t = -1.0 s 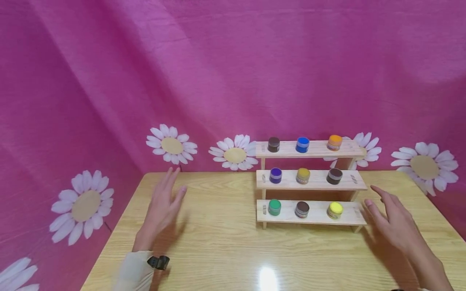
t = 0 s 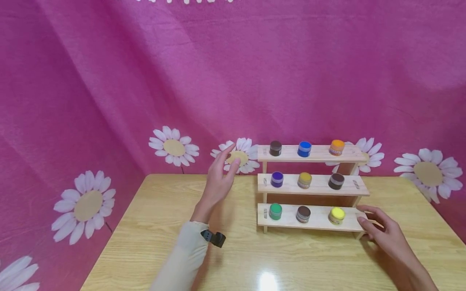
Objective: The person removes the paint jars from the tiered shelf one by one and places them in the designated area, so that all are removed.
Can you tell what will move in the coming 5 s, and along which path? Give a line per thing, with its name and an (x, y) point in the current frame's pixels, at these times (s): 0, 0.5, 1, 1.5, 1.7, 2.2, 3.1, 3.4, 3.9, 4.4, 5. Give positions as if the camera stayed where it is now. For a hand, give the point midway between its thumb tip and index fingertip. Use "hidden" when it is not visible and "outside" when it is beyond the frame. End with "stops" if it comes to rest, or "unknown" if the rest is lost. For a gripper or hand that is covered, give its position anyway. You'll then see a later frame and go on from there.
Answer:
dark brown paint jar: (275, 149) (275, 149) (275, 149) (275, 148) (275, 148) (273, 150) (252, 163) (245, 172) (237, 184) (235, 193) (236, 201)
left hand: (241, 151) (263, 141) (278, 140) (279, 143) (278, 144) (275, 145) (255, 160) (248, 168) (241, 180) (238, 189) (239, 196)

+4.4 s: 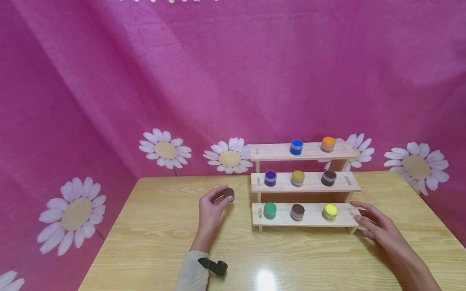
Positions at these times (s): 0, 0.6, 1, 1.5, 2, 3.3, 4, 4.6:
left hand: (232, 190) (233, 197) (233, 197) (232, 194) (238, 183) (290, 143) (297, 141) (297, 143)

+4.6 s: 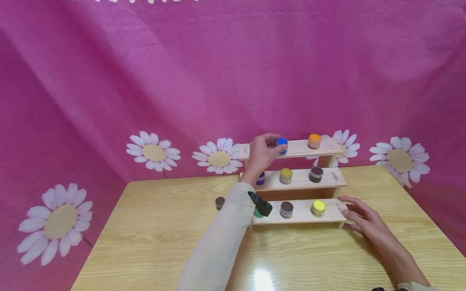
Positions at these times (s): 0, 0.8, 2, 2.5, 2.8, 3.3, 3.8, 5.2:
blue paint jar: (282, 146) (261, 150) (218, 180) (205, 188) (199, 193) (197, 200) (201, 204) hidden
left hand: (284, 141) (264, 146) (222, 175) (210, 184) (205, 188) (202, 194) (207, 198) (227, 180)

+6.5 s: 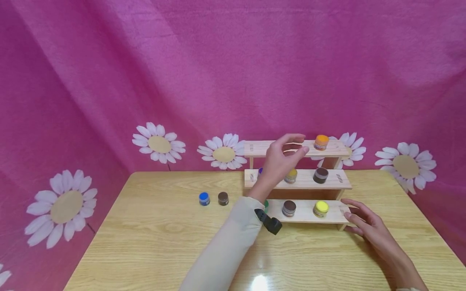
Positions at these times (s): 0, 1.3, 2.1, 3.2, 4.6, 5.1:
orange paint jar: (321, 142) (321, 142) (312, 144) (276, 150) (196, 182) (184, 191)
left hand: (305, 143) (323, 137) (314, 139) (280, 148) (202, 178) (191, 186)

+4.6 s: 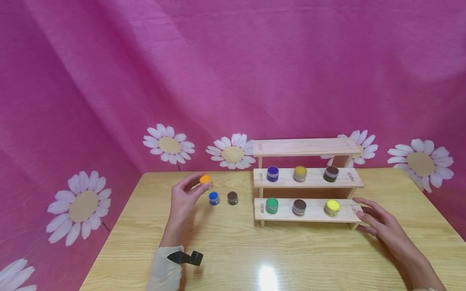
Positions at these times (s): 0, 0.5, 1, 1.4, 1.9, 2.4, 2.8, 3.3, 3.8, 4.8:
orange paint jar: (206, 182) (194, 191) (193, 198) stops
left hand: (211, 177) (200, 186) (199, 193) (201, 194) (200, 192) (206, 182) (220, 180) (248, 178) (267, 170) (275, 172)

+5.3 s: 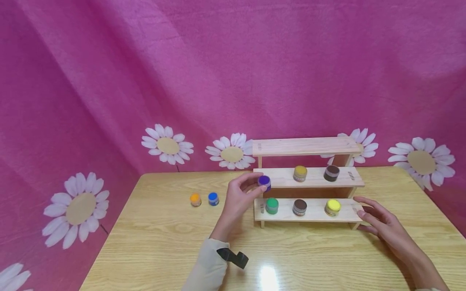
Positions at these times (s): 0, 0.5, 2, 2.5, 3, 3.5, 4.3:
purple paint jar: (264, 183) (253, 197) (234, 217) stops
left hand: (266, 179) (255, 193) (236, 212) (240, 206) (257, 198) (277, 184) (298, 171)

